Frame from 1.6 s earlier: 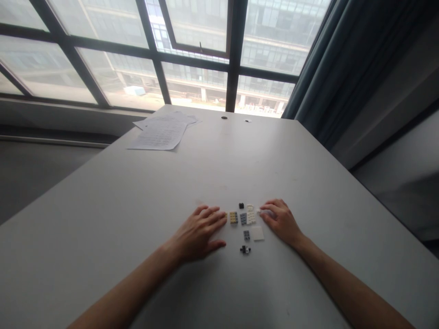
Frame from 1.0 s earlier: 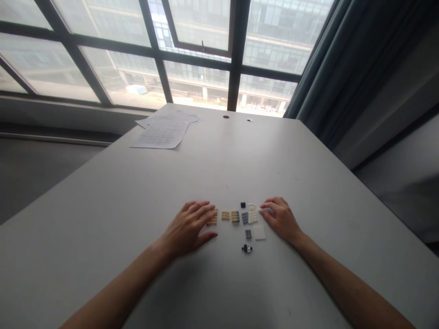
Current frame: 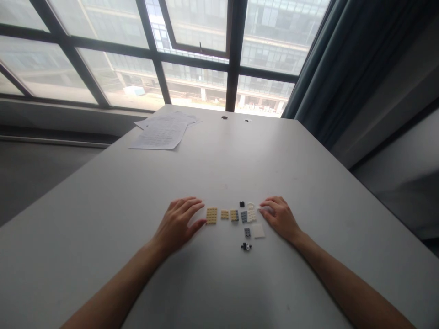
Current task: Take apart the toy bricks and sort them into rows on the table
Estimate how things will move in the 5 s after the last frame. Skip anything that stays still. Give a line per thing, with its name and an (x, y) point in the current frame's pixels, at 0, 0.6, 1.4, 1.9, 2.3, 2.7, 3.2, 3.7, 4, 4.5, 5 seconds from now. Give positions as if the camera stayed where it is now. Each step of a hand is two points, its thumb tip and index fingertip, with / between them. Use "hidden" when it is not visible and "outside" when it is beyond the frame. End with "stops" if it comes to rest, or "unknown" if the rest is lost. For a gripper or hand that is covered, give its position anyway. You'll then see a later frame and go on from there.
small white brick: (259, 209) (259, 209) (297, 204) stops
white curved brick: (251, 206) (251, 206) (251, 206) (252, 205) (286, 202) stops
black square brick: (241, 204) (241, 204) (241, 204) (241, 204) (241, 204) (241, 204) (243, 202) (277, 202) stops
gray and white brick group: (248, 216) (248, 216) (248, 216) (248, 216) (248, 216) (248, 216) (248, 216) (248, 216) (248, 216) (248, 213) (281, 214)
right hand: (262, 209)/(260, 208) (268, 209)/(264, 206) (298, 203)/(296, 201) (252, 217)/(253, 205) (286, 214)/(284, 203) (281, 212)/(281, 199) (244, 220)/(242, 204) (279, 216)/(276, 203) (267, 224)/(265, 207) (240, 239)/(242, 219) (278, 233)/(276, 218)

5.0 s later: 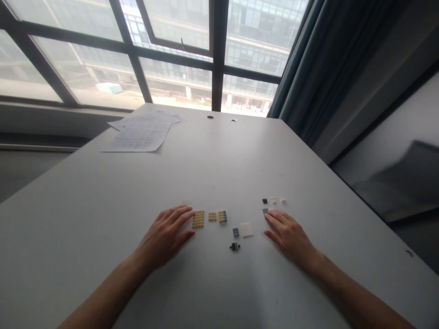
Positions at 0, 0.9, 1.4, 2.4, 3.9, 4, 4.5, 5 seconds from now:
gray and white brick group: (268, 212) (285, 211) stops
tan and gray brick group: (222, 217) (222, 217) (237, 213) (274, 212) stops
small tan plate: (212, 217) (212, 217) (212, 217) (212, 217) (263, 212) stops
large tan plate: (198, 218) (198, 218) (198, 218) (199, 219) (247, 208) stops
left hand: (191, 231)/(196, 213) (191, 231)/(196, 213) (191, 231)/(196, 213) (192, 235)/(197, 219) (259, 237)/(256, 215) (261, 236)/(257, 215) (247, 230)/(246, 209) (251, 236)/(251, 215)
right hand: (266, 230)/(263, 216) (234, 242)/(235, 221) (231, 235)/(233, 217) (234, 236)/(235, 218) (260, 227)/(259, 214) (260, 227)/(259, 214) (260, 223)/(259, 211) (252, 225)/(249, 213)

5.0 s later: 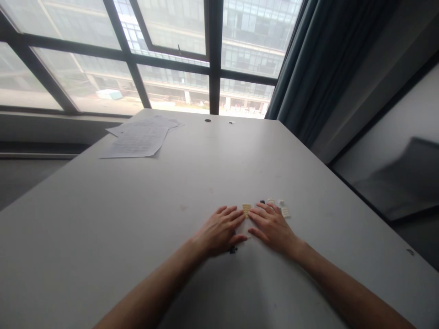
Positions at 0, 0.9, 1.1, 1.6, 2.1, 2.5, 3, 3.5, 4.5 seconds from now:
white flat tile: (245, 233) (245, 232) (254, 233) (287, 227) stops
small gray plate: hidden (236, 235) (243, 234) (268, 227) stops
left hand: (248, 239)/(249, 217) (232, 276)/(240, 239) (242, 275)/(246, 239) (273, 262)/(270, 233) (207, 232)/(211, 216) (201, 237)/(205, 222) (200, 238)/(205, 224) (227, 287)/(231, 255) (216, 257)/(220, 238)
right hand: (250, 228)/(247, 215) (247, 253)/(242, 236) (259, 254)/(252, 238) (290, 243)/(285, 230) (264, 259)/(258, 240) (238, 275)/(232, 252) (235, 280)/(229, 254) (238, 274)/(231, 250) (230, 278)/(227, 251)

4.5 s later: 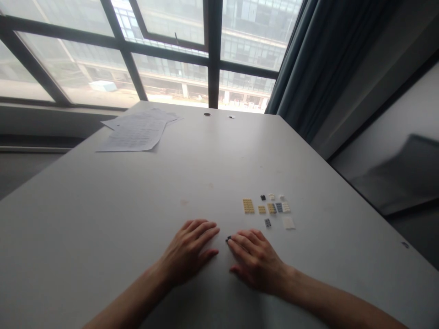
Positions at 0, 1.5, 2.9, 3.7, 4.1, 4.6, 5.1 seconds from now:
dark cross-shaped brick: (229, 239) (278, 232) stops
right hand: (232, 270)/(228, 244) (284, 243)/(279, 229) (281, 233)/(277, 231) (284, 233)/(280, 229) (283, 233)/(280, 229) (277, 202)/(273, 197) (264, 195)/(262, 197)

